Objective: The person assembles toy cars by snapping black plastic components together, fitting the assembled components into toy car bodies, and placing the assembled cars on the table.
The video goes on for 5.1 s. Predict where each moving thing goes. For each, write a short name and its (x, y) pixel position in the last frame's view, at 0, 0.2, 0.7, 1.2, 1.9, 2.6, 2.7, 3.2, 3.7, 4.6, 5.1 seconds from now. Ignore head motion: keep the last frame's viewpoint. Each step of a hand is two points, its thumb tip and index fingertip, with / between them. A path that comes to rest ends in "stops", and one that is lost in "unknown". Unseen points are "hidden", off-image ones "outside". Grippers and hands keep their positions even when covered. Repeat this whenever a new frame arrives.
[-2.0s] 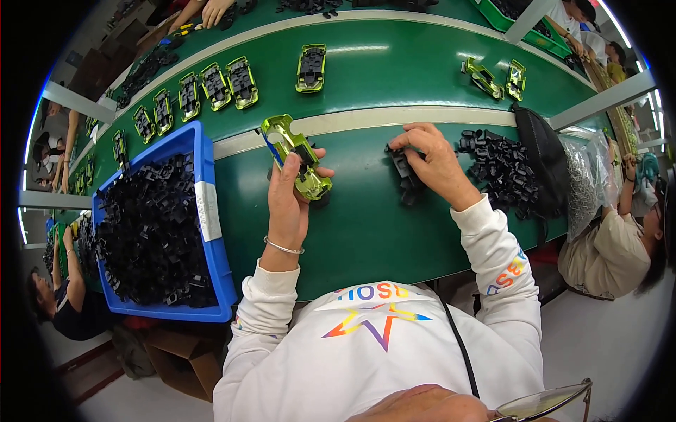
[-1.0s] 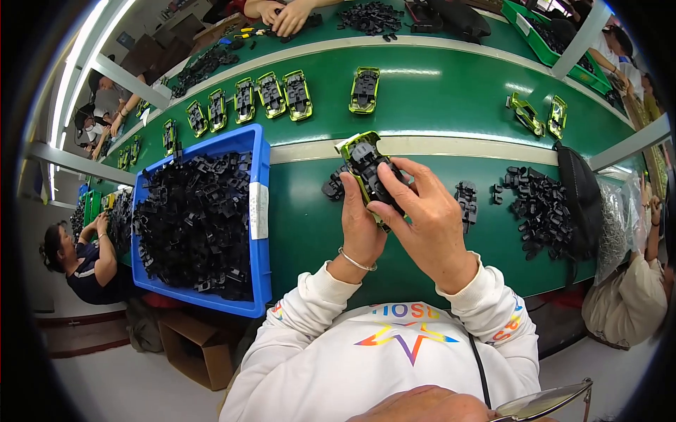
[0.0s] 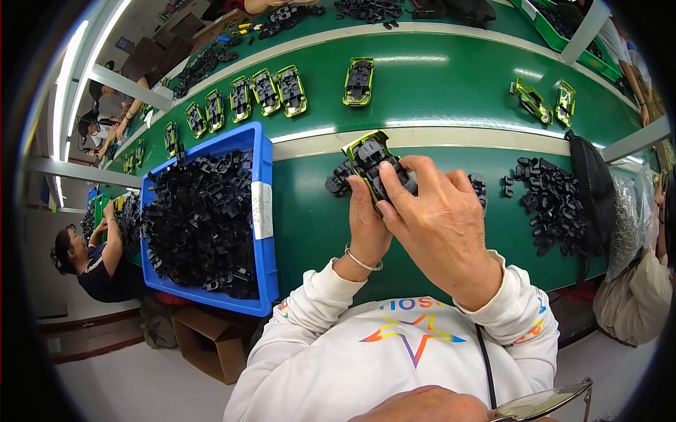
lime green toy car body: (377, 171) (373, 173) (387, 164) (405, 68) (392, 75) stops
black toy car interior: (378, 171) (374, 173) (386, 161) (405, 67) (392, 74) stops
lime green toy car body: (531, 101) (531, 101) (531, 101) (531, 101) (522, 100) (428, 174) (403, 179) (377, 198) (403, 188) (418, 165) (427, 164)
black toy car interior: (477, 193) (477, 193) (477, 193) (477, 193) (477, 193) (477, 193) (477, 193) (467, 200) (422, 178) (426, 173) (428, 170)
left hand: (345, 178)/(387, 166) (344, 176)/(389, 167) (383, 149)/(412, 150) (361, 139)/(367, 123) (473, 191)/(456, 171) (378, 145)/(414, 139) (359, 153)/(393, 144) (350, 163)/(383, 152) (367, 173)/(395, 150) (366, 172)/(411, 148) (370, 173)/(412, 150)
right hand: (392, 206)/(388, 171) (392, 204)/(388, 171) (406, 221)/(392, 166) (407, 96)/(404, 74) (517, 111)/(525, 88) (458, 187)/(451, 157) (475, 196)/(491, 167) (466, 212)/(478, 184) (424, 197)/(437, 156) stops

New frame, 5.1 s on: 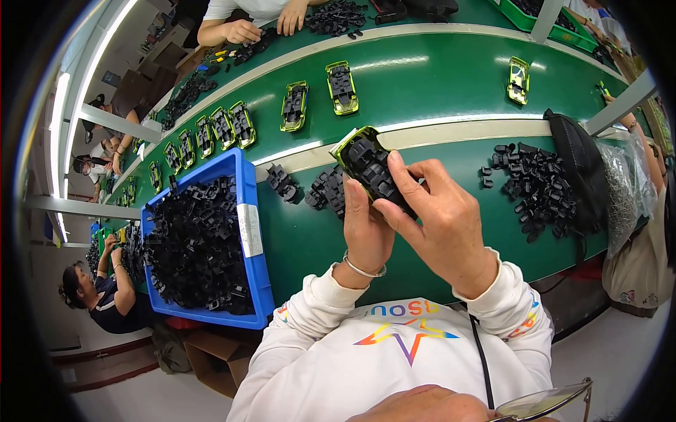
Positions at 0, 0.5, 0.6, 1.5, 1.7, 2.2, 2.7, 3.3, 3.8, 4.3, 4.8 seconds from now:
lime green toy car body: (371, 171) (383, 182) (383, 182) (395, 191) (392, 179) (396, 73) (352, 80) stops
black toy car interior: (378, 175) (383, 177) (383, 177) (394, 185) (391, 174) (396, 72) (352, 78) stops
lime green toy car body: (518, 80) (518, 80) (518, 80) (518, 80) (518, 80) (518, 80) (518, 80) (364, 144) (256, 273) (248, 251) (332, 215)
black toy car interior: (285, 184) (285, 184) (285, 184) (285, 184) (285, 184) (285, 184) (285, 184) (285, 184) (284, 183) (302, 146) (360, 207)
left hand: (335, 185)/(377, 156) (355, 176)/(389, 159) (353, 176)/(389, 159) (388, 180)/(391, 160) (390, 170)/(389, 146) (376, 165)/(362, 137) (372, 176)/(363, 146) (356, 177)/(364, 157) (272, 248)/(314, 211) (258, 235)/(291, 200) (314, 212)/(354, 168)
right hand: (386, 205)/(394, 156) (390, 208)/(405, 162) (393, 209)/(407, 163) (411, 187)/(413, 150) (412, 191)/(412, 147) (394, 77)/(406, 73) (434, 56)/(454, 42) (390, 172)/(382, 115) (293, 178)/(271, 186) (319, 158)/(289, 135) (366, 229)/(371, 186)

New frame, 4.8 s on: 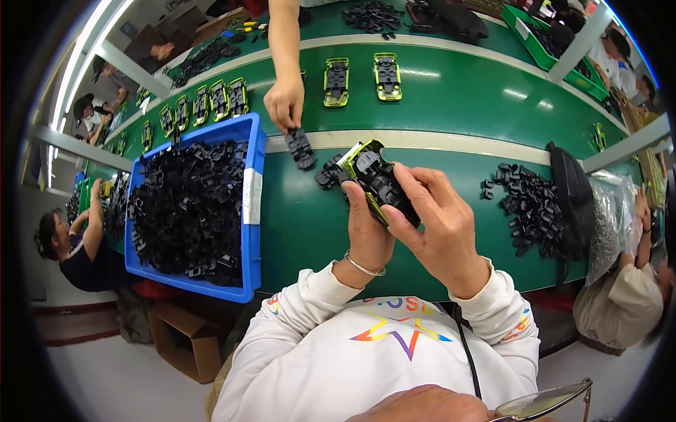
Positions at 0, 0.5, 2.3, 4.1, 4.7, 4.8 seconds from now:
lime green toy car body: (376, 181) (385, 184) (408, 73) stops
black toy car interior: (387, 187) (384, 186) (408, 72) stops
pair of black car interiors: (332, 174) (332, 174) (392, 199) (278, 217) hidden hidden
bunch of black plastic chassis parts: hidden hidden hidden (169, 205) (161, 192) (155, 193)
left hand: (337, 185)/(378, 154) (338, 180)/(386, 152) (391, 224)/(389, 182) (177, 210)/(148, 198) (178, 201)/(151, 192) (175, 202)/(149, 191)
right hand: (388, 210)/(402, 168) (394, 218)/(399, 170) (441, 109)/(446, 92) (290, 229)/(274, 196) (174, 192)/(194, 156) (167, 193)/(186, 171)

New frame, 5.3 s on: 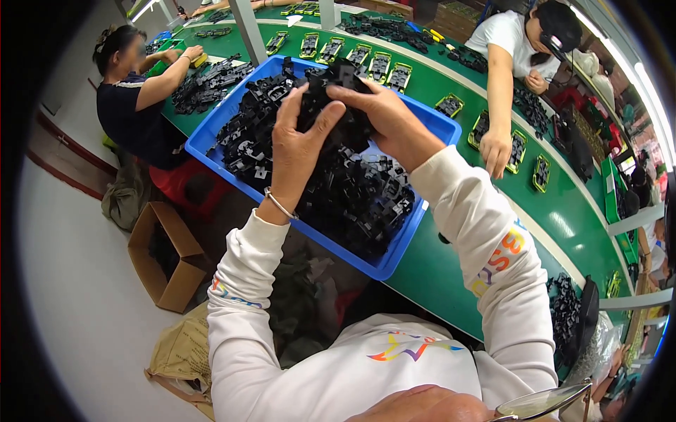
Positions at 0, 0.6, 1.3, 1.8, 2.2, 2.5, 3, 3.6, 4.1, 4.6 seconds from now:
bunch of black plastic chassis parts: (338, 105) (498, 166) (531, 285) (555, 291) (542, 300) stops
black plastic chassis part: hidden hidden hidden (569, 277) (553, 294) (557, 300) (541, 259) (537, 259) (539, 265) (544, 263)
small black plastic seat piece: hidden hidden hidden hidden hidden hidden (568, 278) (569, 274) (546, 263) (545, 261)
left hand: (338, 110)/(317, 91) (503, 174)/(478, 136) (518, 302)/(528, 263) (551, 287)/(555, 257) (547, 279)/(552, 267) (534, 317)/(555, 291) (545, 243)/(547, 251) (535, 240)/(545, 251) (539, 244)/(549, 257) (546, 263)/(550, 261)
right hand: (330, 90)/(330, 88) (504, 154)/(485, 126) (537, 289)/(546, 269) (566, 284)/(572, 268) (548, 305)/(562, 289) (553, 307)/(562, 295) (565, 287)/(570, 274) (564, 279)/(570, 269) (546, 279)/(553, 267) (542, 282)/(550, 269)

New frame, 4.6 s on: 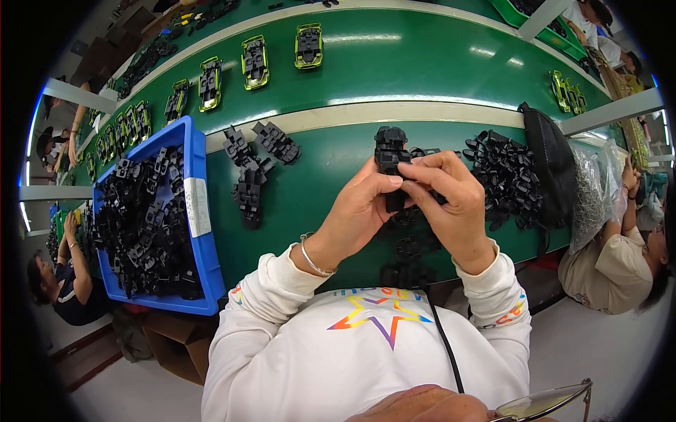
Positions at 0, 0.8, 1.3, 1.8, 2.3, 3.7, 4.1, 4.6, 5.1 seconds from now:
black plastic chassis part: (392, 167) (389, 159) (378, 158) (396, 162) (389, 169) (369, 172) (344, 171) (325, 171) (316, 180)
small black plastic seat piece: (392, 161) (383, 166) (372, 168) (394, 170) (387, 176) (369, 176) (345, 171) (330, 179) (315, 188)
left hand: (388, 169)/(407, 152) (382, 179)/(373, 137) (388, 186)/(373, 145) (390, 182)/(387, 133) (390, 191)/(384, 135) (374, 203)/(363, 127) (345, 184)/(325, 130) (310, 183)/(319, 143) (454, 213)/(453, 188)
right hand: (410, 191)/(407, 168) (397, 182)/(402, 151) (404, 180)/(395, 162) (416, 184)/(413, 157) (410, 197)/(414, 171) (390, 179)/(386, 166) (371, 190)/(369, 170) (472, 198)/(476, 177) (476, 162)/(479, 146)

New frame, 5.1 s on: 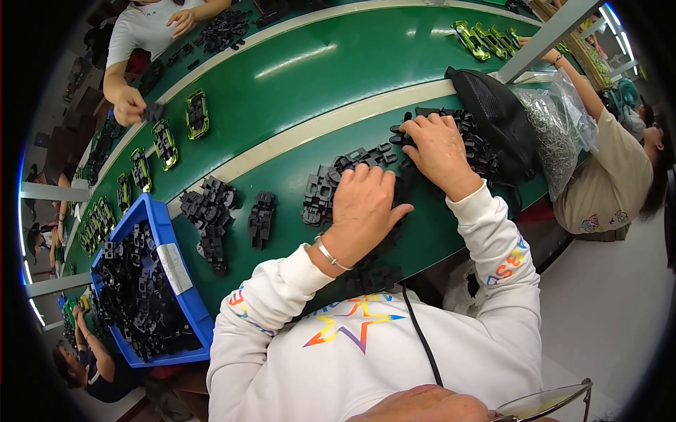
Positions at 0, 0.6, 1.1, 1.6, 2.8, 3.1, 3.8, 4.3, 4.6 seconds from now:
black plastic chassis part: hidden (325, 173) (315, 195) (309, 199) (308, 205) (315, 202) (312, 202) (323, 202) (321, 201)
small black plastic seat piece: hidden (424, 140) (330, 175) (329, 175) (314, 193) (322, 197) (317, 193) (328, 196) (324, 195)
left hand: (400, 205)/(389, 181) (323, 170)/(331, 161) (290, 176)/(319, 156) (298, 179)/(326, 179) (295, 180)/(303, 180) (294, 178)/(303, 179) unknown
right hand: (411, 146)/(407, 129) (422, 141)/(421, 131) (338, 178)/(328, 164) (346, 177)/(335, 168) (342, 199)/(332, 200) (342, 205)/(319, 177) (339, 201)/(335, 190) stops

